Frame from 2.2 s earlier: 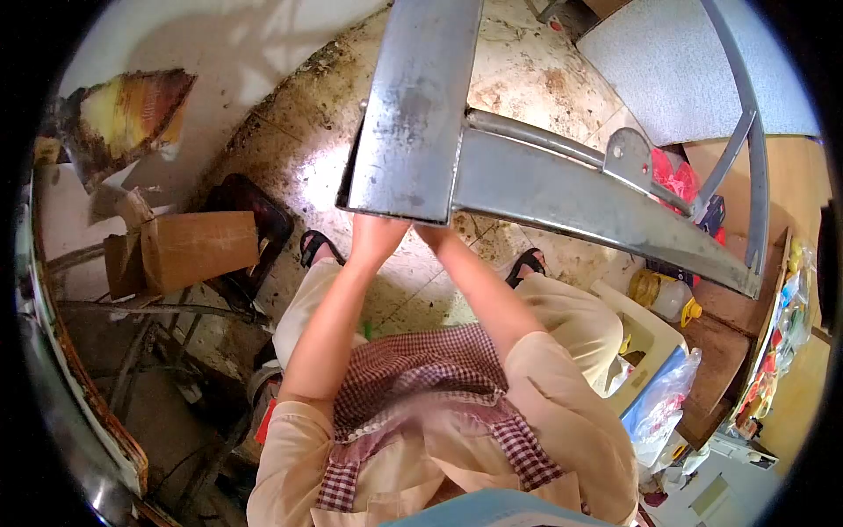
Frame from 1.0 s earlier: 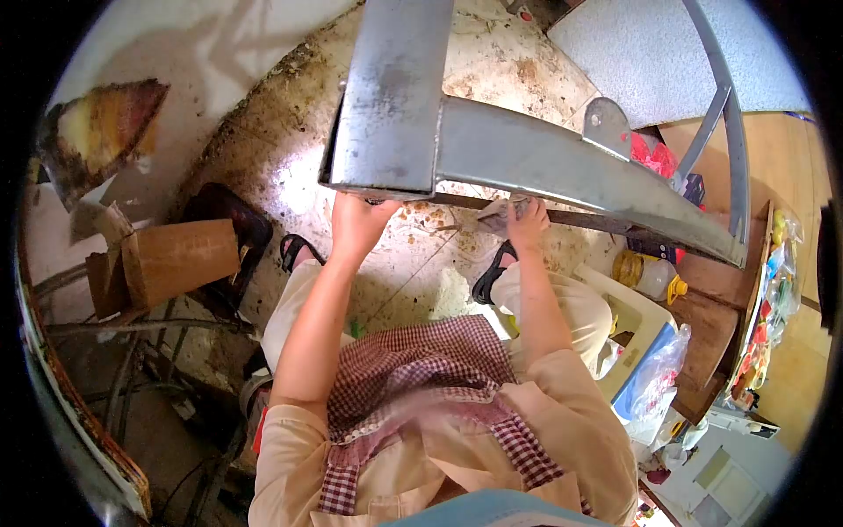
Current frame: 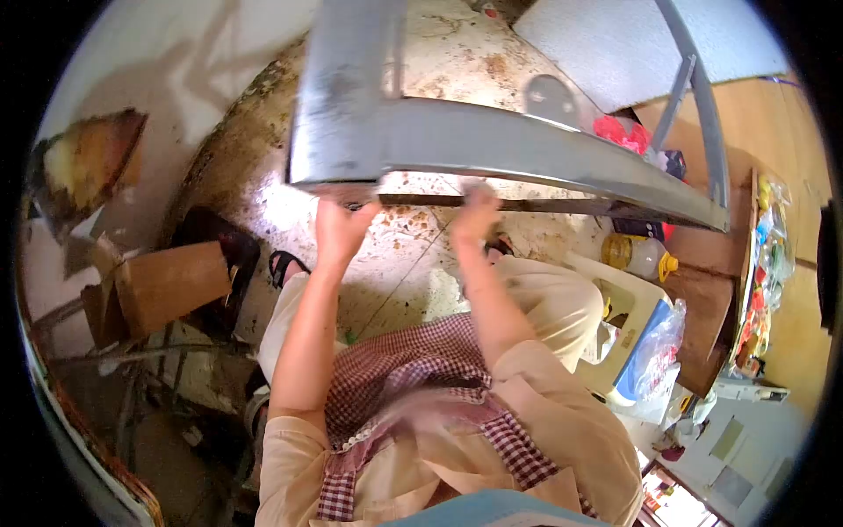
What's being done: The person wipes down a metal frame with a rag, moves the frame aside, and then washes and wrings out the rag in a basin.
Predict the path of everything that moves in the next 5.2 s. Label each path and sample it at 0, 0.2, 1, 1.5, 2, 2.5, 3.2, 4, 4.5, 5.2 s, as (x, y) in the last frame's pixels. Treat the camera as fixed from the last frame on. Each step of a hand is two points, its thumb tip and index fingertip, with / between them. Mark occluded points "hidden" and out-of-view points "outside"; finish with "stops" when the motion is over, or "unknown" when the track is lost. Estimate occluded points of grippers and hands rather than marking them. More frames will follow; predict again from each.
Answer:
gray metal frame: (494, 142) (483, 148) (476, 143) (522, 106) (538, 50) (503, 36) (503, 36) (503, 36) (475, 59) (435, 51)
grayish stained rag: (474, 194) (370, 205) (453, 207) (454, 206) (357, 214) (400, 261) (398, 340) (395, 298) (358, 213) (330, 196)
steel wool scrubber: (353, 202) (349, 200) (346, 195) (348, 187) (349, 182) (368, 257) hidden (116, 501) stops
left hand: (370, 198)/(365, 191) (369, 196)/(361, 183) (365, 195)/(362, 188) (365, 198)/(348, 181) (363, 204)/(338, 180) (392, 277)/(360, 238) unknown
right hand: (468, 202)/(478, 192) (375, 201)/(376, 183) (477, 210)/(465, 192) (461, 207)/(449, 189) (378, 183)/(376, 167) (415, 242)/(397, 238) (438, 339)/(406, 312) (396, 287)/(396, 266) (337, 198)/(335, 187) (312, 172)/(309, 161)

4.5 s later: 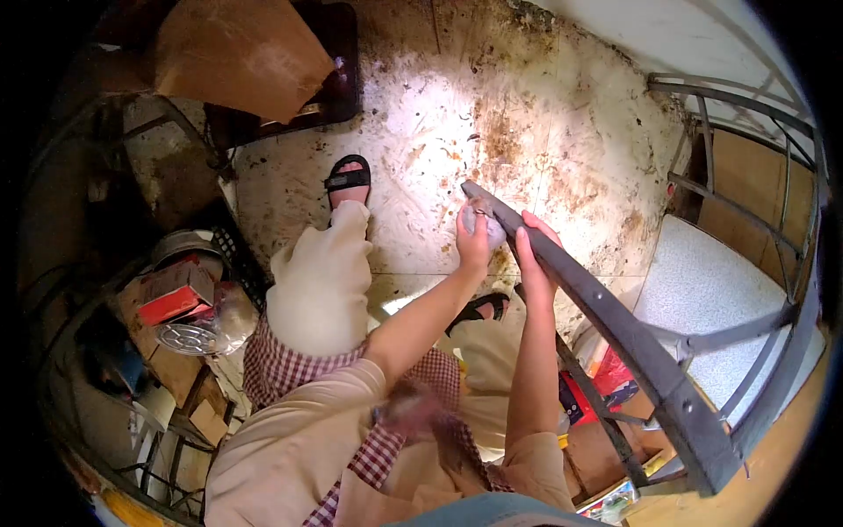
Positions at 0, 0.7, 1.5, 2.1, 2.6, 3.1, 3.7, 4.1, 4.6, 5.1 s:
gray metal frame: (698, 340) (703, 314) (725, 306) (754, 308) (705, 329) (692, 342) (681, 380) (675, 397) (718, 396) (718, 396)
grayish stained rag: (483, 225) (497, 198) (501, 190) (559, 197) (707, 299) (537, 256) (542, 303) (525, 307) (535, 410) (572, 431)
left hand: (481, 214)/(468, 201) (493, 191)/(476, 175) (502, 188)/(490, 169) (551, 220)/(546, 184) (669, 311)/(709, 305) (522, 256)/(547, 237) (533, 309)/(541, 290) (531, 299)/(533, 304) (525, 422)/(533, 405) (665, 451)/(751, 447)
right hand: (520, 231)/(528, 220) (565, 222)/(572, 208) (532, 180)/(542, 167) (562, 339)/(581, 306) (621, 446)/(636, 455) (624, 430)/(639, 430) (628, 427)/(634, 422) (619, 424)/(625, 418) (542, 457)/(585, 432) (551, 442)/(596, 421)

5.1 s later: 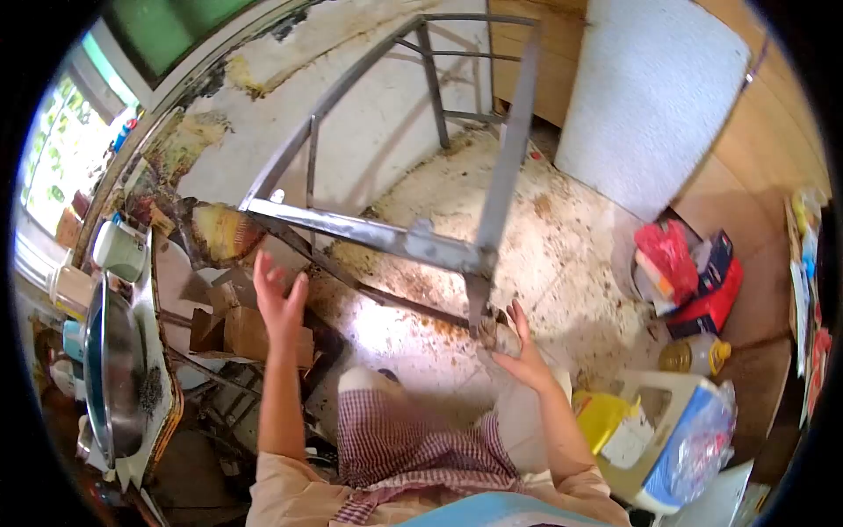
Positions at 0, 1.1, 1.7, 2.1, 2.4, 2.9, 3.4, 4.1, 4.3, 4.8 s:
gray metal frame: (402, 178) (452, 89) (545, 150) (637, 131) (645, 131) (643, 127) (618, 65) outside stops
grayish stained rag: (499, 336) (567, 259) (599, 495) (701, 439) (691, 438) (688, 466) (715, 382) (198, 124) (147, 141) (55, 338)
left hand: (302, 279)/(275, 252) (293, 201)/(290, 203) (328, 276)/(317, 271) (450, 225)/(430, 224) (465, 218)/(436, 219) (444, 234)/(410, 279) (454, 273)/(433, 284) (174, 146)/(206, 129) (140, 185)/(159, 165) (52, 357)/(59, 359)
right hand: (498, 359)/(512, 309) (562, 214)/(547, 243) (614, 439)/(595, 450) (717, 397)/(698, 406) (710, 398)/(687, 410) (727, 424)/(689, 425) (747, 334)/(721, 323) (202, 106)/(213, 101) (140, 120)/(147, 130) (43, 298)/(56, 296)

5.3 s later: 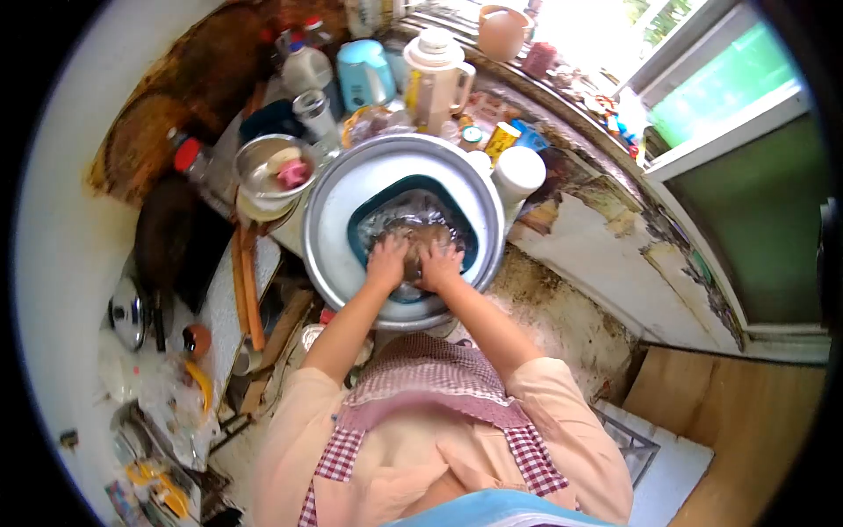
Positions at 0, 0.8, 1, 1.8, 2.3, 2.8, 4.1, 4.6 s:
grayish stained rag: (416, 246) (413, 242) (415, 238) (404, 239) (401, 243) (400, 251) (398, 247) (398, 232)
left hand: (398, 263)/(404, 239) (403, 228)/(396, 227) (401, 251)/(402, 241) (384, 219)/(374, 218) (390, 244)/(391, 234) (388, 245)/(374, 236) (383, 240)/(384, 245) (378, 221)/(397, 218)
right hand: (419, 274)/(424, 243) (434, 213)/(436, 213) (426, 257)/(426, 243) (420, 225)/(420, 227) (421, 260)/(412, 226) (419, 257)/(419, 234) (404, 255)/(412, 239) (408, 239)/(409, 219)

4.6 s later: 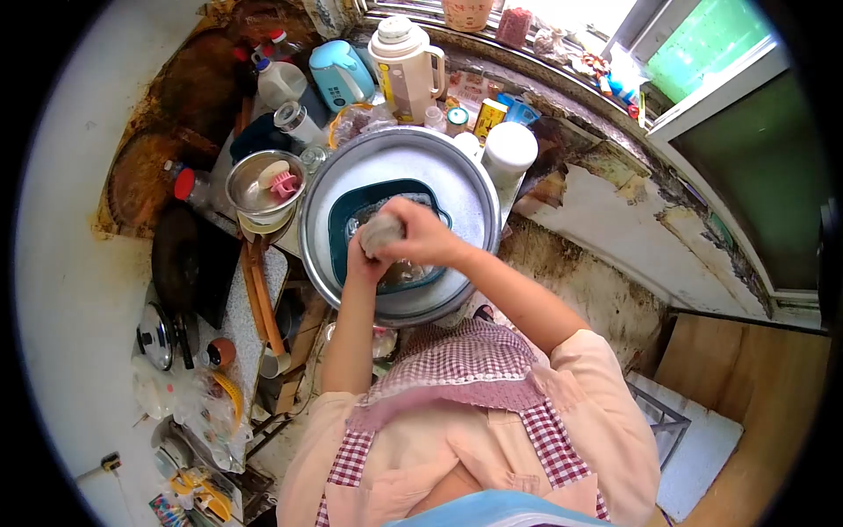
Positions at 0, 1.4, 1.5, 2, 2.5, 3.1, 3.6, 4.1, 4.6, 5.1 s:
grayish stained rag: (381, 233) (386, 226) (387, 224) (386, 219) (391, 222) (394, 220) (386, 224) (393, 205) (374, 209) (390, 202)
left hand: (365, 223)/(384, 216) (395, 253)/(388, 224) (392, 250)/(385, 214) (388, 233)/(383, 211) (389, 236)/(392, 207) (380, 214)/(382, 193) (393, 251)/(398, 230) (379, 206)/(381, 195) (379, 225)/(379, 211) (379, 221)/(379, 189)
right hand: (383, 243)/(383, 222) (400, 228)/(397, 213) (398, 233)/(403, 220) (405, 236)/(389, 195) (401, 228)/(400, 211) (387, 220)/(386, 220) (396, 219)/(375, 208) (400, 215)/(404, 204) (399, 214)/(382, 188) (401, 209)/(404, 197)

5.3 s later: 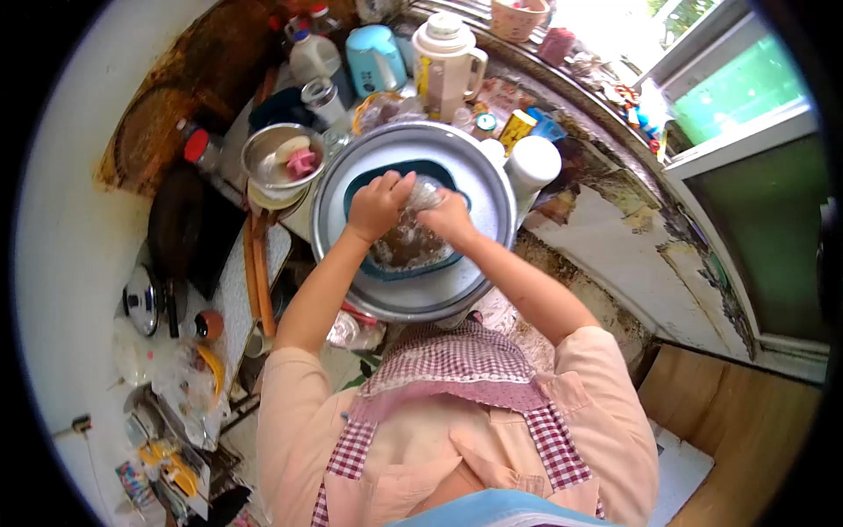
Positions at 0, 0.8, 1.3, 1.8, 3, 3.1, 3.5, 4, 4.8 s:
grayish stained rag: (423, 196) (358, 187) (480, 242) (575, 373) (651, 380) (663, 377) (704, 373) (700, 399) (749, 359)
left hand: (401, 197)/(413, 178) (361, 210)/(340, 193) (463, 260)/(463, 232) (559, 371)/(565, 365) (653, 361)/(655, 354) (660, 356)/(666, 348) (693, 386)/(698, 375) (700, 400)/(692, 393) (748, 372)/(746, 368)
right hand: (420, 216)/(423, 204) (402, 253)/(401, 245) (472, 255)/(468, 240) (570, 375)/(569, 370) (648, 398)/(650, 397) (661, 397)/(664, 395) (687, 386)/(690, 379) (707, 400)/(705, 394) (737, 387)/(737, 380)

